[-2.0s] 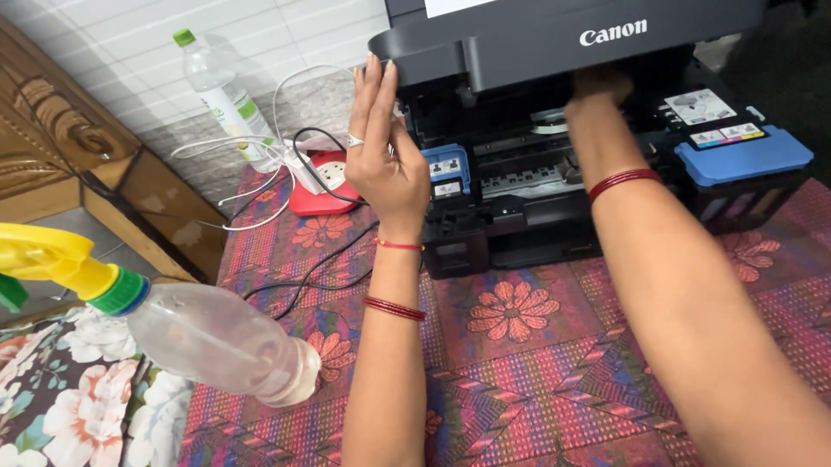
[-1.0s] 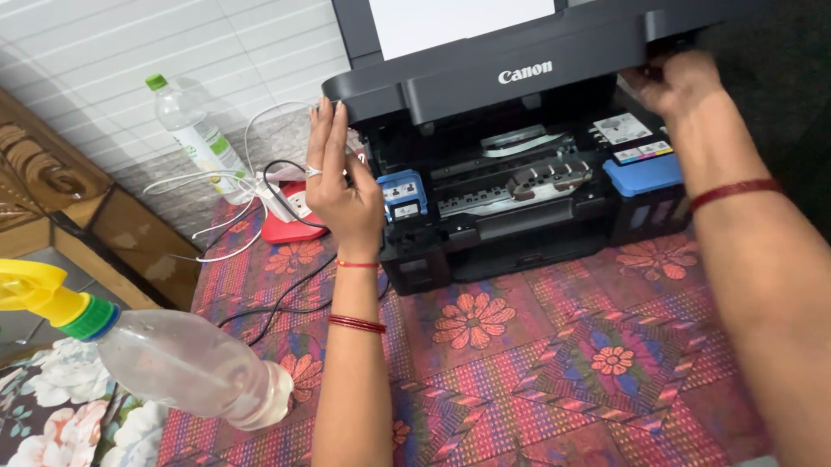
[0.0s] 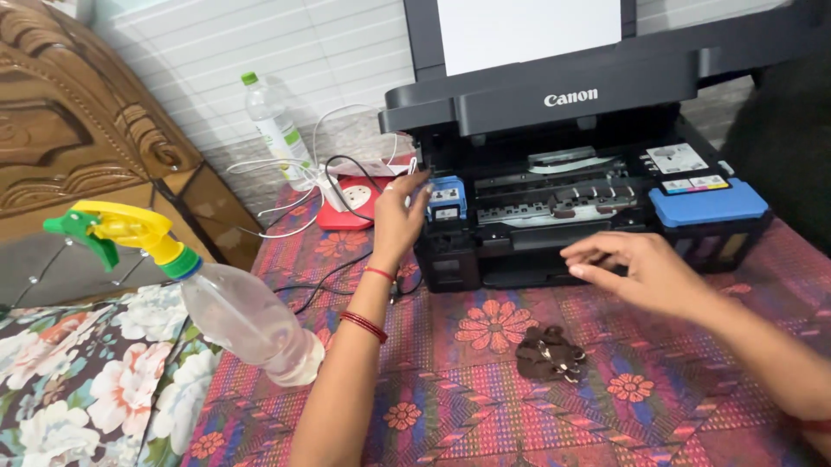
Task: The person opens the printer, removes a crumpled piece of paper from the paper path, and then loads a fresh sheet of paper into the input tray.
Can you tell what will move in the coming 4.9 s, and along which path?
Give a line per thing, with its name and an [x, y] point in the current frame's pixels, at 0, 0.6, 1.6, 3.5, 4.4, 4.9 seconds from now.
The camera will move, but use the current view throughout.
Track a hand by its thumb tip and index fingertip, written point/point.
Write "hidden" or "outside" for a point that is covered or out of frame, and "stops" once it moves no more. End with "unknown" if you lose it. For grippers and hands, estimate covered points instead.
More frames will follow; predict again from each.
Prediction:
black Canon printer scanner unit: [578, 83] [578, 83] [578, 83] [578, 83] [577, 95] [577, 142]
small blue ink tank cover: [445, 196] [440, 226] [446, 222] stops
left hand: [427, 188]/[425, 174] [425, 242]/[424, 225] [459, 290]/[466, 276] [385, 147]/[341, 106] [397, 155]/[360, 118] [424, 222]/[374, 187]
right hand: [574, 274]/[563, 253] [469, 231]/[461, 196] [457, 270]/[448, 260] outside outside/[819, 3] [802, 136]/[821, 104]

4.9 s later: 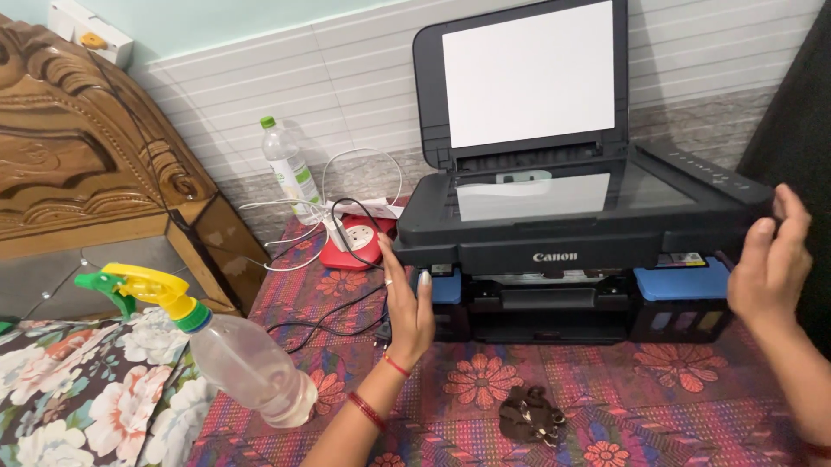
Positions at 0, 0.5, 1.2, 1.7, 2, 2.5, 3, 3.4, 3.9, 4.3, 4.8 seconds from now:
dark brown cloth: [531, 416] [531, 416] [531, 416] [531, 416] [531, 416] [554, 327] hidden hidden hidden hidden hidden
black Canon printer scanner unit: [565, 208] [567, 219] [565, 221] stops
left hand: [423, 274]/[380, 240] [426, 303]/[395, 266] [431, 310]/[398, 271] [435, 312]/[401, 273] [432, 311]/[401, 272] [429, 312]/[401, 274] stops
right hand: [763, 221]/[783, 192] [743, 265]/[772, 227] [732, 273]/[772, 233] [725, 276]/[763, 236] [667, 296]/[699, 263] [574, 365]/[549, 340] [502, 333]/[485, 312] [523, 324]/[551, 298] [484, 377]/[502, 312] [499, 329]/[528, 282] [462, 365]/[484, 316]

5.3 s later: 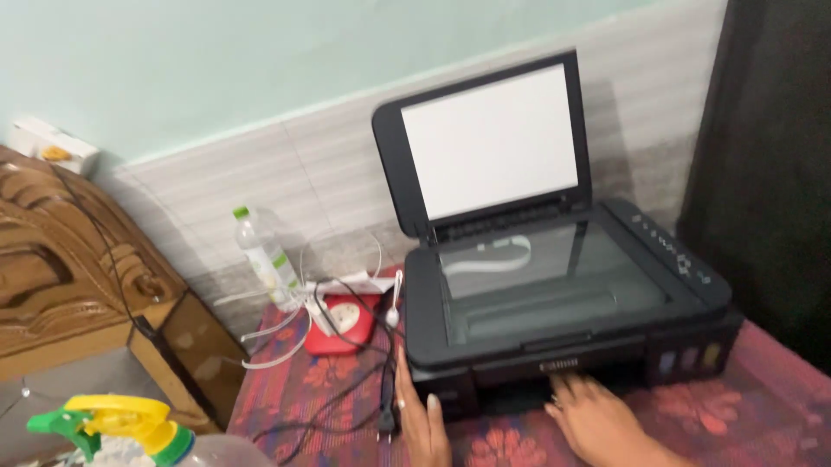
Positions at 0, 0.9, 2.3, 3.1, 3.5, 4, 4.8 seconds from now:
black scanner lid with white backing: [484, 145] [484, 145] [484, 145] [483, 135] [492, 142] [533, 204] [534, 278]
left hand: [431, 394]/[400, 354] [437, 389]/[399, 355] [355, 316]/[355, 289] [367, 202]/[373, 205] [368, 203]/[388, 197] [363, 225]/[385, 225] [426, 318]/[404, 293]

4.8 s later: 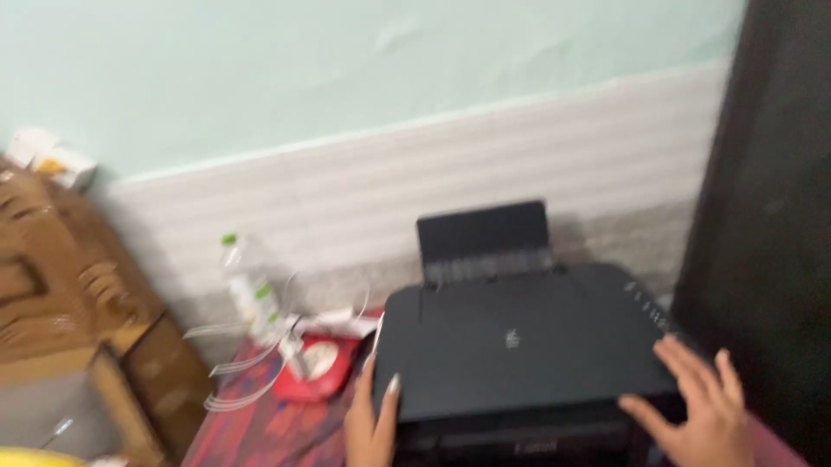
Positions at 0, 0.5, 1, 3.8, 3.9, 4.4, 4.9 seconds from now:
thin stack of white paper sheets: hidden hidden hidden outside outside outside [561, 455]
left hand: [392, 380]/[373, 349] [393, 400]/[369, 363] [389, 412]/[378, 379] outside outside outside [451, 437]/[442, 404]
right hand: [624, 398]/[660, 342] [631, 408]/[646, 365] [631, 434]/[645, 383] unknown

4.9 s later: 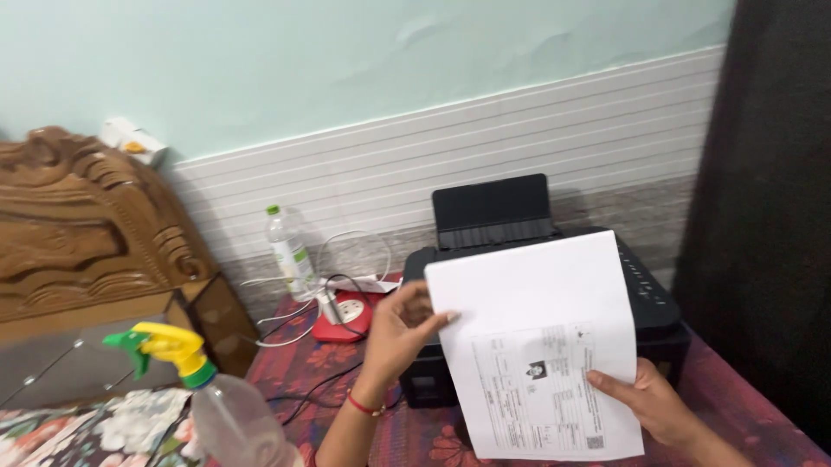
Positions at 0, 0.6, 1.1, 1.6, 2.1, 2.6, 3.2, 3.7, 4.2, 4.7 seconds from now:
thin stack of white paper sheets: [539, 348] [592, 371] [593, 340] [583, 346] [586, 341] [601, 312] [616, 357] [617, 369] [595, 338] [599, 334]
left hand: [456, 319]/[451, 300] [533, 335]/[541, 316] [542, 332]/[554, 334] [539, 355]/[539, 360] [539, 361]/[538, 365] [558, 367]/[563, 320] [563, 332]/[521, 289] [551, 347]/[560, 335] [538, 333]/[540, 328] [538, 356]/[540, 346]
right hand: [588, 377]/[573, 374] [643, 351]/[633, 339] [628, 347]/[615, 345] [620, 360]/[610, 362] [613, 367]/[614, 370] [596, 380]/[643, 319] [661, 365]/[652, 358] [652, 343]/[647, 340] [640, 359]/[634, 363] [652, 367]/[660, 361]

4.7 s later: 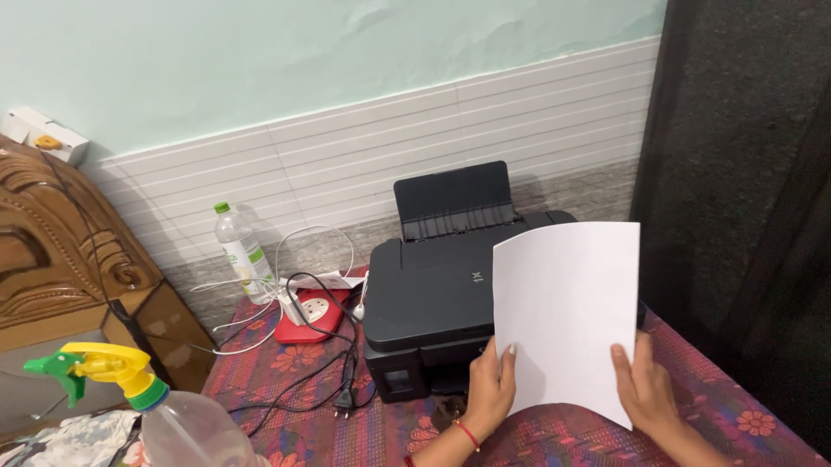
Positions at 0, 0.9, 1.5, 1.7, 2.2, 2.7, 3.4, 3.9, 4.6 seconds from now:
thin stack of white paper sheets: [566, 318] [452, 138] [453, 165] [454, 164] [457, 166] [454, 169] [454, 170] [454, 174] [462, 194]
left hand: [510, 344]/[511, 334] [414, 158]/[412, 157] [410, 187]/[411, 183] [412, 188]/[412, 184] [412, 190]/[411, 185] [410, 191]/[407, 188] [412, 195]/[411, 194] [415, 205]/[413, 205] [411, 196]/[410, 199]
right hand: [616, 345]/[622, 338] [502, 144]/[503, 140] [496, 170]/[499, 167] [498, 169]/[499, 166] [499, 173]/[502, 169] [498, 176]/[501, 172] [500, 178]/[504, 175] [500, 186]/[503, 182] [500, 197]/[504, 197]

